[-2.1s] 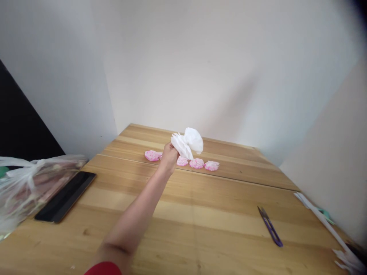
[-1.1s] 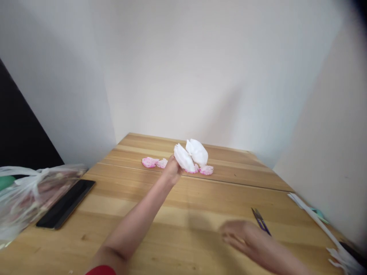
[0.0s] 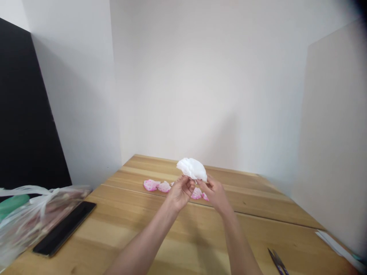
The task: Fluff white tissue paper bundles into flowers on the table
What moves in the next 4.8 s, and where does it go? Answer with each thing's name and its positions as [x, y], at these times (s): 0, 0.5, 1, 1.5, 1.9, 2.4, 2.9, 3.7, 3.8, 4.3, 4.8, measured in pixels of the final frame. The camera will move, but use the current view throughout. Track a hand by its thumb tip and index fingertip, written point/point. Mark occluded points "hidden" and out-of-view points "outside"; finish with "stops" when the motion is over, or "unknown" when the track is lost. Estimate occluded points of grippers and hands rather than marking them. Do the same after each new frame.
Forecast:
white tissue paper bundle: [192, 169] [193, 183] [189, 182] [190, 183] [189, 175] [189, 166] [189, 170] [189, 174] stops
left hand: [190, 176]/[187, 177] [192, 185]/[192, 179] [187, 182]/[185, 179] [189, 181]/[188, 177] [183, 172]/[185, 164] [189, 170]/[178, 151] [186, 170]/[181, 156] [194, 174]/[186, 158] [192, 174]/[185, 159] [187, 171]/[185, 159] [198, 178]/[189, 160]
right hand: [198, 181]/[195, 177] [199, 187]/[193, 179] [207, 182]/[200, 173] [197, 184]/[195, 181] [195, 179]/[194, 175] [205, 170]/[194, 166] [204, 170]/[197, 169] [195, 175]/[192, 175] [196, 175]/[193, 175] [200, 173]/[197, 173] [197, 175]/[194, 177]

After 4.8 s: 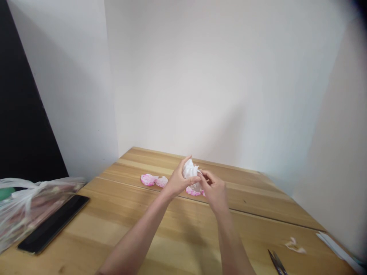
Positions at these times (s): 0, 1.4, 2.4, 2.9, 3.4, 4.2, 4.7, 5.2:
white tissue paper bundle: [191, 173] [184, 167] [183, 166] [189, 172] [191, 172] [196, 176] stops
left hand: [200, 177]/[191, 156] [182, 165]/[179, 151] [181, 163]/[177, 149] [186, 169]/[184, 155] [187, 166]/[183, 156] [198, 178]/[190, 157] [193, 175]/[189, 157] [192, 173]/[188, 158]
right hand: [198, 174]/[195, 174] [205, 171]/[202, 172] outside [238, 257]/[230, 247] [203, 174]/[210, 163] [207, 177]/[200, 173] [204, 175]/[203, 178] [201, 176]/[201, 175]

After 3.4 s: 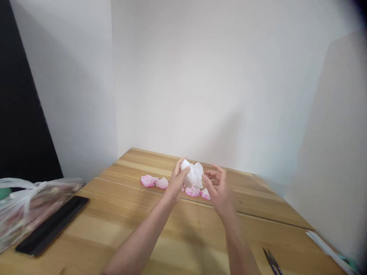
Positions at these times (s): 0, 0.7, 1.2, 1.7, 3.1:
left hand: [189, 168]/[185, 158] [199, 179]/[192, 159] [195, 176]/[191, 159] [194, 175]/[190, 160] [185, 165]/[179, 152]
right hand: [205, 176]/[211, 165] [209, 179]/[202, 174] [206, 176]/[204, 179] [203, 177]/[202, 177] unknown

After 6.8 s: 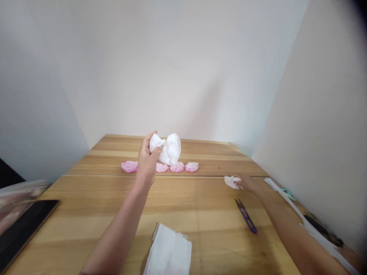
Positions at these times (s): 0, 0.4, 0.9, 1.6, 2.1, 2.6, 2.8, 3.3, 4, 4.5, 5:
white tissue paper bundle: [166, 148] [166, 147] [166, 148] [166, 149] [167, 148] [164, 146] [159, 145] [156, 144] [155, 143] [157, 148] [134, 158]
thin white tissue strip: hidden hidden hidden hidden [205, 230] [199, 233] [204, 247] [195, 265] stops
white tissue sheet: [232, 182] [219, 241] [209, 248] [183, 261] [157, 254] [162, 258] stops
left hand: [162, 145]/[156, 132] [161, 145]/[155, 131] [161, 145]/[155, 131] [161, 145]/[156, 132] [161, 146]/[156, 134] [158, 144]/[152, 131] [153, 142]/[147, 129] [151, 140]/[144, 128] [149, 140]/[142, 128] [152, 144]/[146, 132] [131, 158]/[125, 150]
right hand: [231, 177]/[232, 176] [225, 237]/[224, 234] [202, 247]/[205, 247] [185, 249]/[191, 253] [169, 267]/[165, 247] [200, 235]/[192, 223] [210, 242]/[200, 236] [210, 267]/[192, 235] [146, 197]/[139, 192] [205, 218]/[199, 207] [179, 189]/[173, 182]

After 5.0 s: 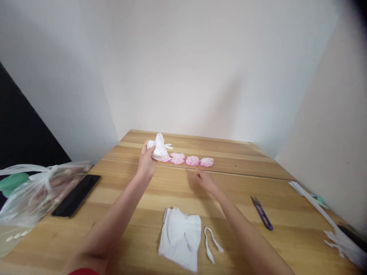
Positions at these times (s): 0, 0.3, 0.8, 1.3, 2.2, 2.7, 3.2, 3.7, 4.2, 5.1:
white tissue paper bundle: [159, 147] [174, 158] [193, 154] [192, 159] [195, 156] [190, 155] [190, 157] [193, 160] [188, 155] [184, 153]
white tissue sheet: hidden hidden hidden hidden hidden hidden hidden hidden [301, 187] [228, 165]
left hand: [157, 148]/[152, 141] [171, 156]/[169, 152] [190, 158]/[181, 140] [186, 155]/[179, 142] [193, 161]/[187, 142] [187, 157]/[181, 142] [188, 157]/[182, 142] [188, 161]/[186, 143] [185, 154]/[178, 141] [181, 152]/[174, 138]
right hand: [195, 180]/[190, 173] [194, 168]/[190, 160] [199, 165]/[204, 141] [204, 156]/[204, 143] [202, 155]/[205, 142] [204, 158]/[201, 150] [200, 158]/[198, 161] [202, 155]/[200, 159] [197, 159]/[197, 162] [222, 167]/[223, 165]

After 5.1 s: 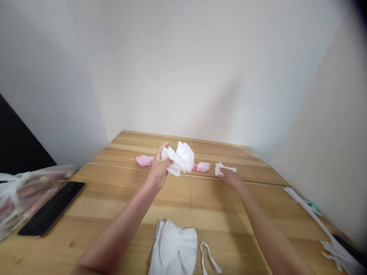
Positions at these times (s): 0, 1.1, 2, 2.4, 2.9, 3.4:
white tissue paper bundle: [179, 158] [182, 160] [189, 165] [184, 163] [189, 161] [195, 161]
white tissue sheet: [224, 170] [172, 242] [174, 237] stops
left hand: [176, 158]/[168, 141] [178, 159]/[171, 143] [185, 168]/[184, 148] [179, 157]/[177, 147] [182, 166]/[177, 145] [191, 173]/[185, 146]
right hand: [217, 170]/[219, 168] [190, 235]/[182, 217] [197, 166]/[194, 167] [196, 168]/[196, 159] [207, 163]/[209, 150] [203, 162]/[201, 165]

